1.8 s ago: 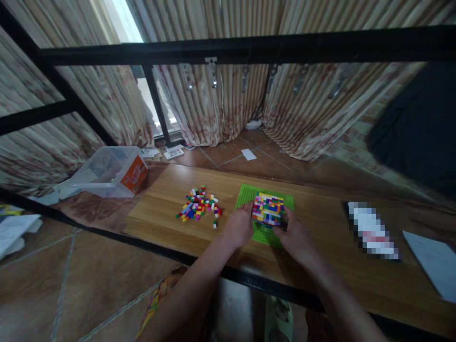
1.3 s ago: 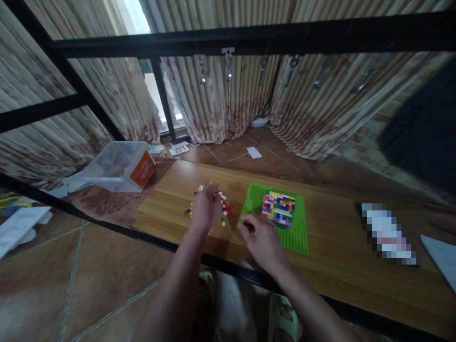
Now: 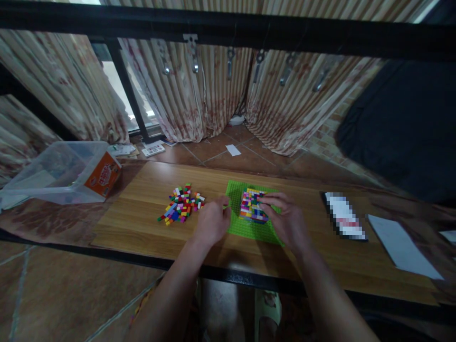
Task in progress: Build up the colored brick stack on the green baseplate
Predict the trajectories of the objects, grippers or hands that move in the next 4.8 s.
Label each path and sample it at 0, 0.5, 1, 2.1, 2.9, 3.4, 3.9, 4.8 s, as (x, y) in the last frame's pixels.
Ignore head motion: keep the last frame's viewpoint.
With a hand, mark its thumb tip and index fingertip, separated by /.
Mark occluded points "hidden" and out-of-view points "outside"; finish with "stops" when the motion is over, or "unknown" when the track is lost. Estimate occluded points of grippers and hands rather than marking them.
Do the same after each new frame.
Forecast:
left hand: (227, 209)/(233, 202) (234, 212)/(239, 205) (241, 214)/(252, 203) (200, 214)/(209, 215) (233, 216)/(237, 218) (231, 222)/(233, 224) (174, 204)/(177, 202) (180, 188)/(187, 185)
right hand: (263, 204)/(258, 202) (253, 206)/(251, 203) (255, 204)/(253, 206) (263, 200)/(259, 201) (237, 219)/(232, 217) (231, 222)/(225, 221) (216, 224)/(212, 227) (189, 193)/(180, 189)

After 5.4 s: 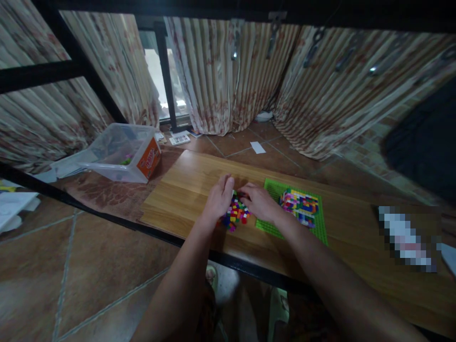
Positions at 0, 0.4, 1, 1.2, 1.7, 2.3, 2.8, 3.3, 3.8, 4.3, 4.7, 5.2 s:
small red brick: hidden hidden hidden hidden hidden (242, 197) (268, 210) (295, 213) (315, 207) (312, 207) (306, 207) hidden
left hand: (231, 178)/(232, 176) (227, 186)/(230, 181) (222, 190)/(228, 188) (222, 190)/(228, 191) (223, 190)/(228, 189) (236, 190)/(240, 195) (269, 207)/(265, 217) (267, 210)/(261, 219) (248, 212)/(250, 218) (264, 207)/(264, 212) (275, 210)/(276, 213) (280, 210)/(282, 213)
right hand: (241, 199)/(235, 196) (240, 198)/(235, 197) (238, 198)/(237, 196) (238, 197)/(236, 194) (238, 194)/(235, 192) (243, 196)/(243, 196) (264, 212)/(260, 215) (298, 216)/(292, 215) (316, 214)/(312, 205) (316, 209)/(310, 208) (307, 208)/(304, 207) (305, 207)/(305, 205)

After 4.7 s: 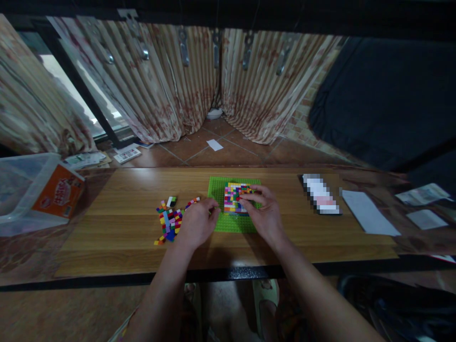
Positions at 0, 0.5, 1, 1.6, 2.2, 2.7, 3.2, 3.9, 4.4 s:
white rectangular brick: (170, 200) (170, 200) (170, 200) (170, 200) (170, 200) (171, 201) (198, 195) (216, 200) (233, 205)
small lime green brick: (174, 199) (174, 199) (174, 199) (174, 199) (174, 199) (175, 201) (202, 198) (230, 206) hidden
left hand: (216, 210)/(219, 212) (220, 209)/(224, 210) (227, 208)/(228, 198) (222, 208)/(224, 197) (162, 205)/(165, 203) (172, 205)/(171, 205) (200, 202)/(201, 200) (227, 202)/(229, 202) (240, 208)/(236, 210)
right hand: (241, 199)/(239, 199) (241, 198)/(242, 196) (241, 198)/(241, 195) (239, 197)/(240, 193) (249, 196)/(250, 193) (248, 196)/(249, 193) (246, 196)/(242, 192) (233, 207)/(227, 203) (238, 202)/(236, 210)

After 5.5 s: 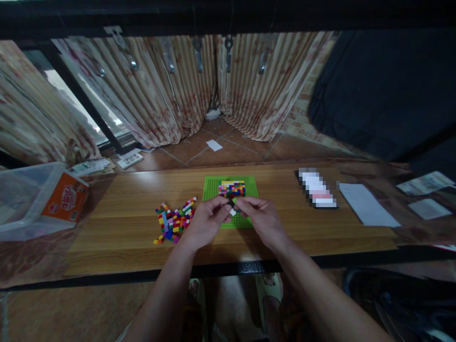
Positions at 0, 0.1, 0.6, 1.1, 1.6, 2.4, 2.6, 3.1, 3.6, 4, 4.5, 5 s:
white rectangular brick: (232, 212) (233, 212) (231, 216) (230, 209) (230, 212) (214, 204) (215, 205) (216, 205) (219, 206) (203, 199) (158, 210) hidden
left hand: (235, 207)/(233, 213) (236, 207)/(234, 214) (233, 210)/(233, 218) (237, 215)/(234, 213) (242, 222)/(233, 216) (221, 210)/(218, 208) (221, 210)/(219, 208) (221, 211)/(219, 208) (224, 211)/(224, 210) (208, 203)/(208, 197) (158, 214)/(165, 209) (155, 226)/(159, 227)
right hand: (236, 200)/(234, 206) (236, 202)/(232, 206) (233, 207)/(230, 211) (235, 203)/(234, 211) (233, 207)/(237, 219) (242, 198)/(239, 201) (241, 196)/(238, 198) (237, 196)/(237, 196) (235, 195)/(238, 194) (258, 180)/(258, 180) (211, 224)/(206, 227) (187, 234)/(186, 232)

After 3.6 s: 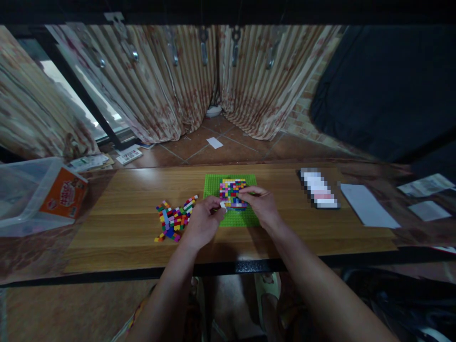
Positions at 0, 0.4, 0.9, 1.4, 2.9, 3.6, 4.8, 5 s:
white rectangular brick: (222, 204) (206, 197) (159, 208) hidden hidden (153, 221) stops
small red brick: hidden hidden (187, 227) (187, 230) (210, 216) (211, 214) hidden hidden
left hand: (226, 210)/(226, 209) (210, 201)/(210, 195) (160, 211)/(167, 206) (156, 223)/(160, 224) (186, 217)/(195, 215) (195, 213)/(201, 214) (215, 210)/(216, 210) (215, 212)/(217, 212)
right hand: (237, 194)/(240, 192) (262, 178)/(261, 179) (213, 222)/(208, 225) (188, 232)/(187, 230) (210, 218)/(212, 214) (211, 215)/(213, 212) (212, 215)/(218, 208) (214, 216)/(219, 208)

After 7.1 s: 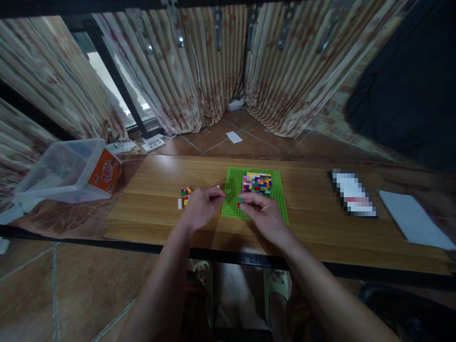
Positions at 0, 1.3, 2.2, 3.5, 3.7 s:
small dark green brick: (241, 200) (238, 203) (273, 190) (267, 181) (267, 180)
left hand: (224, 200)/(228, 203) (239, 207)/(232, 200) (242, 203)/(244, 205) (246, 203)/(249, 201) (246, 205)/(249, 203)
right hand: (240, 206)/(237, 199) (238, 208)/(236, 202) (275, 192)/(273, 192) (268, 179)/(266, 180) (267, 179)/(265, 179)

